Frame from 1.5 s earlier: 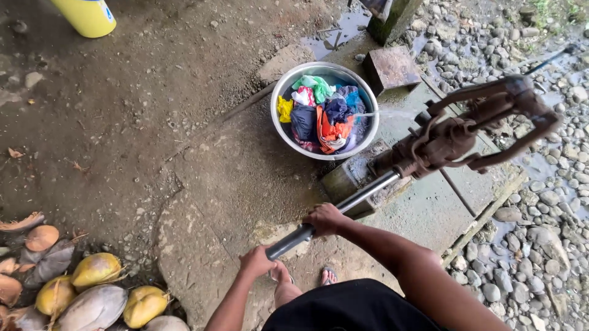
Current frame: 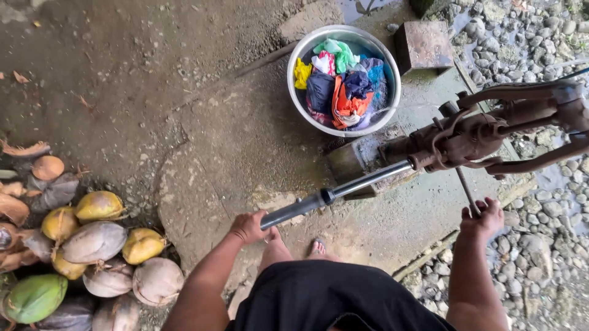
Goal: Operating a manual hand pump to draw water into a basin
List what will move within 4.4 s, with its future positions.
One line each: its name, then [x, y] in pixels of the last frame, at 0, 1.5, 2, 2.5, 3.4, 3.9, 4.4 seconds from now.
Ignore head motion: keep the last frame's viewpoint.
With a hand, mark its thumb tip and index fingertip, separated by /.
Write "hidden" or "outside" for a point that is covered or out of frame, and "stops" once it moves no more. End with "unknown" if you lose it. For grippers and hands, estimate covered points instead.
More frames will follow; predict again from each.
metal pump handle with grey grip: [329, 195] [331, 197] [330, 187] [361, 201] [327, 193] [329, 187] [336, 210]
left hand: [270, 228]/[269, 216] [257, 242]/[245, 229] [270, 222]/[264, 209] [269, 262]/[263, 234] [258, 236]/[250, 222] [274, 219]/[269, 208] [266, 261]/[257, 240]
right hand: [492, 202]/[488, 200] [483, 196]/[490, 195] [484, 202]/[492, 198] [480, 188]/[486, 178] [476, 205]/[472, 211] [326, 211]/[325, 208] [321, 230]/[298, 208]

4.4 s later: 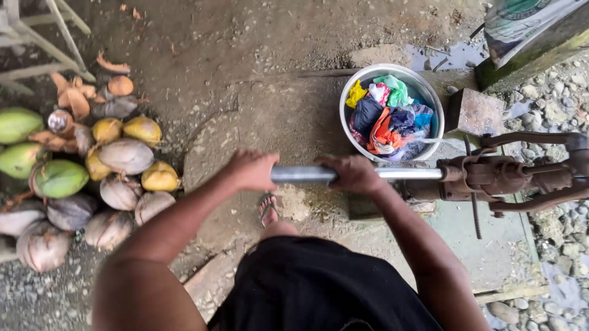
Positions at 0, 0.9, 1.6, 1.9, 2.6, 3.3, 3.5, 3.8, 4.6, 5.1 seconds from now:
metal pump handle with grey grip: [350, 174] [340, 173] [343, 178] [351, 168] [347, 164] [344, 174] [345, 170] [357, 162] [340, 170] [345, 176]
left hand: [274, 188]/[273, 171] [275, 178]/[274, 173] [271, 190]/[273, 184] [276, 180]/[273, 165] [275, 174]/[269, 162] [277, 183]/[278, 178] [269, 185]/[269, 177] [284, 173]/[276, 159] [273, 177]/[271, 171] [280, 180]/[281, 176]
right hand: [329, 188]/[318, 162] [320, 177]/[312, 164] [322, 186]/[316, 174] [330, 184]/[321, 157] [328, 172]/[318, 156] [323, 177]/[319, 171] [321, 182]/[318, 168] [336, 177]/[330, 149] [319, 173]/[315, 164] [326, 174]/[323, 171]

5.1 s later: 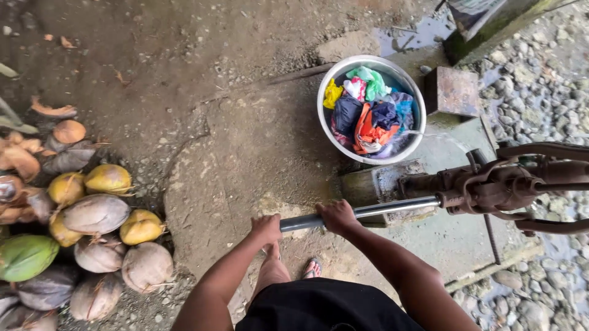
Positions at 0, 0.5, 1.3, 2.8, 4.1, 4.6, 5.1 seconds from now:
metal pump handle with grey grip: [348, 214] [357, 232] [355, 227] [368, 242] [345, 228] [378, 254] [351, 228]
left hand: [279, 231]/[278, 224] [274, 272]/[272, 248] [274, 256]/[270, 240] [284, 281]/[273, 259] [276, 263]/[271, 245] [303, 309]/[281, 279] [275, 262]/[266, 245]
right hand: [328, 217]/[324, 214] [337, 244]/[324, 225] [333, 236]/[324, 224] [349, 253]/[331, 224] [322, 235]/[320, 229] [353, 261]/[337, 238] [328, 238]/[324, 227]

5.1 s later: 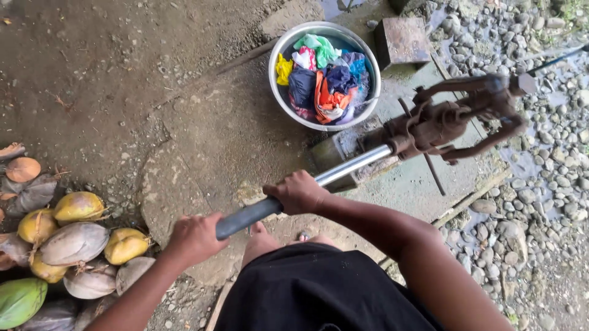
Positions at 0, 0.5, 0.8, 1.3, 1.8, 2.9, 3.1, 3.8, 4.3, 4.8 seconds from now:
metal pump handle with grey grip: [299, 191] [307, 182] [306, 182] [321, 202] [310, 195] [306, 183] [304, 193] [305, 196] [300, 185] [304, 184]
left hand: [231, 239]/[222, 226] [250, 209]/[252, 204] [248, 222]/[246, 209] [245, 264]/[233, 242] [235, 250]/[225, 233] [242, 228]/[243, 216] [232, 247]/[228, 227] [228, 252]/[215, 230] [239, 219]/[237, 210] [244, 221]/[242, 209]
right hand: [279, 205]/[274, 196] [290, 190]/[284, 187] [288, 193]/[281, 189] [304, 223]/[282, 193] [290, 213]/[272, 195] [287, 194]/[283, 192] [283, 206]/[279, 200] [289, 207]/[270, 194] [280, 197]/[275, 191] [286, 197]/[281, 192]

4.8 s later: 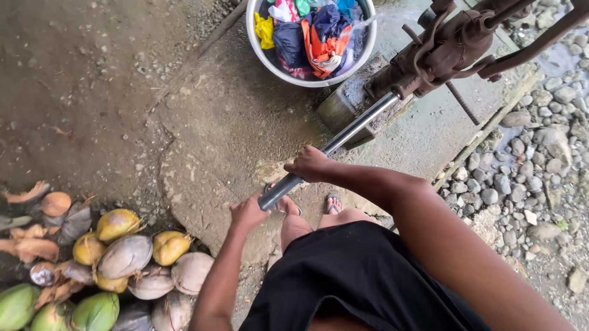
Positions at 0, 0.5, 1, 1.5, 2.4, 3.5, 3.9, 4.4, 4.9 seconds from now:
metal pump handle with grey grip: [318, 158] [334, 180] [319, 170] [324, 150] [333, 171] [325, 150] [326, 145] [324, 171] [324, 177]
left hand: [268, 212]/[263, 199] [273, 265]/[252, 244] [259, 239]/[245, 226] [272, 197]/[271, 190] [264, 254]/[252, 233] [268, 199]/[272, 191] [270, 191]/[272, 185] [259, 252]/[244, 235] [260, 254]/[245, 236]
right hand: [303, 175]/[296, 172] [324, 211]/[292, 189] [301, 188]/[290, 182] [307, 166]/[297, 163] [323, 195]/[294, 175] [307, 167]/[297, 163] [304, 160]/[299, 160] [309, 194]/[277, 180] [310, 196]/[278, 186]

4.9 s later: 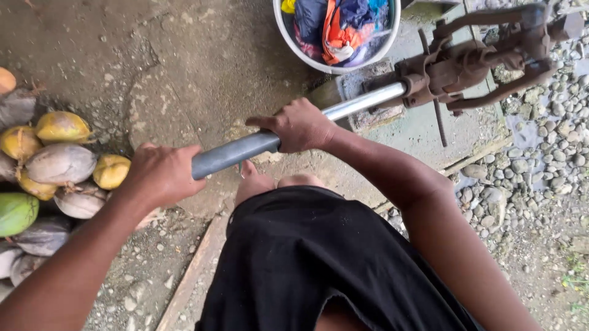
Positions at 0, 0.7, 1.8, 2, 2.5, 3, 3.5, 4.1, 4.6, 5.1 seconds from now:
metal pump handle with grey grip: [296, 130] [300, 120] [304, 127] [294, 122] [299, 118] [294, 121] [315, 125] [287, 120] [301, 116] [294, 123]
left hand: [207, 179]/[198, 158] [234, 144]/[237, 141] [213, 181]/[202, 154] [208, 169]/[202, 141] [231, 142]/[236, 137] [222, 163]/[224, 149] [213, 194]/[204, 167] [210, 158]/[203, 146] [236, 135]/[239, 134] [211, 173]/[203, 155]
right hand: [276, 144]/[249, 122] [277, 130]/[270, 122] [281, 139]/[264, 121] [270, 129]/[249, 106] [277, 129]/[269, 121] [270, 134]/[266, 127] [294, 146]/[268, 122] [255, 123]/[254, 118] [279, 125]/[275, 122] [273, 142]/[260, 125]

